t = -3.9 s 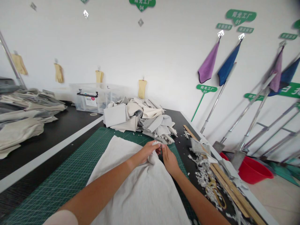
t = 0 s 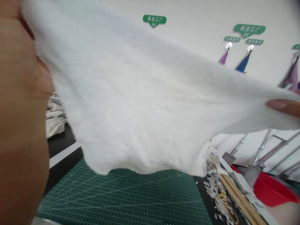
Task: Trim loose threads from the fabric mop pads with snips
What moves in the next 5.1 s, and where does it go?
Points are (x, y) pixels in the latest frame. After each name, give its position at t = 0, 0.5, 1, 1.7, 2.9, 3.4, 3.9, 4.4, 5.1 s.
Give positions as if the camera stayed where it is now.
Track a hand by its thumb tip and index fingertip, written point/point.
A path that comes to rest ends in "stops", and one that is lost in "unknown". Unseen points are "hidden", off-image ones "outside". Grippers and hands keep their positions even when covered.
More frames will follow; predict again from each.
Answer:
white fabric mop pad: hidden (149, 165) (132, 187) (137, 185) (138, 187) stops

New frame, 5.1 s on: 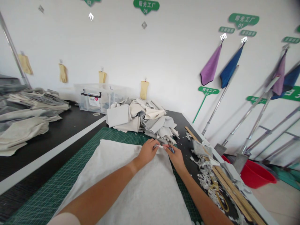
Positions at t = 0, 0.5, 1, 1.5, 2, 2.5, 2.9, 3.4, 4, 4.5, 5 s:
blue-handled thread snips: (171, 148) (170, 149) (171, 148) (169, 149) (167, 150) (167, 150) (167, 150) (166, 150) (167, 150) (166, 150) (164, 148)
right hand: (166, 147)/(164, 145) (165, 148)/(165, 148) (165, 147)/(164, 147) (164, 149)/(163, 149) (163, 149)/(163, 151) stops

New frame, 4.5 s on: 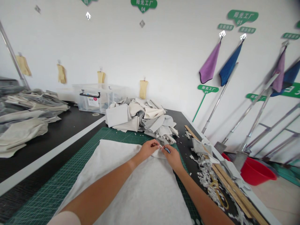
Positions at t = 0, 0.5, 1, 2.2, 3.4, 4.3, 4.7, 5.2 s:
blue-handled thread snips: (166, 149) (163, 147) (163, 146) (162, 148) (162, 147) (165, 147) (165, 149) (164, 160)
left hand: (161, 146)/(160, 147) (160, 145)/(160, 145) (160, 145)/(160, 145) (159, 146)/(160, 146) (159, 146)/(160, 147) (160, 145)/(160, 145) (159, 140)/(158, 140) (149, 112)/(149, 112)
right hand: (163, 148)/(163, 151) (163, 147)/(163, 152) (164, 148)/(163, 152) (162, 148)/(162, 151) (162, 149)/(162, 152) (162, 148)/(160, 149) (160, 150)/(163, 154) (159, 168)/(165, 169)

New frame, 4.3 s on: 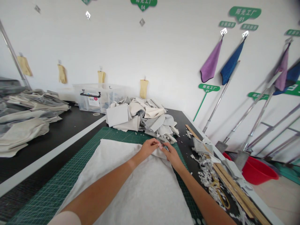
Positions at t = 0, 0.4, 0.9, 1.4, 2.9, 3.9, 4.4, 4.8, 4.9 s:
white fabric mop pad: (131, 186) (131, 185) (130, 180) (128, 179) hidden (127, 184) (131, 184) stops
blue-handled thread snips: (165, 147) (166, 149) (164, 159) (167, 169) hidden (164, 143) (164, 148) (161, 147) (160, 147)
left hand: (161, 144)/(160, 145) (159, 139)/(158, 140) (149, 111)/(149, 111) (139, 84)/(138, 84) unknown
right hand: (162, 147)/(161, 148) (160, 149)/(164, 153) (160, 167)/(165, 168) (162, 154)/(158, 168) unknown

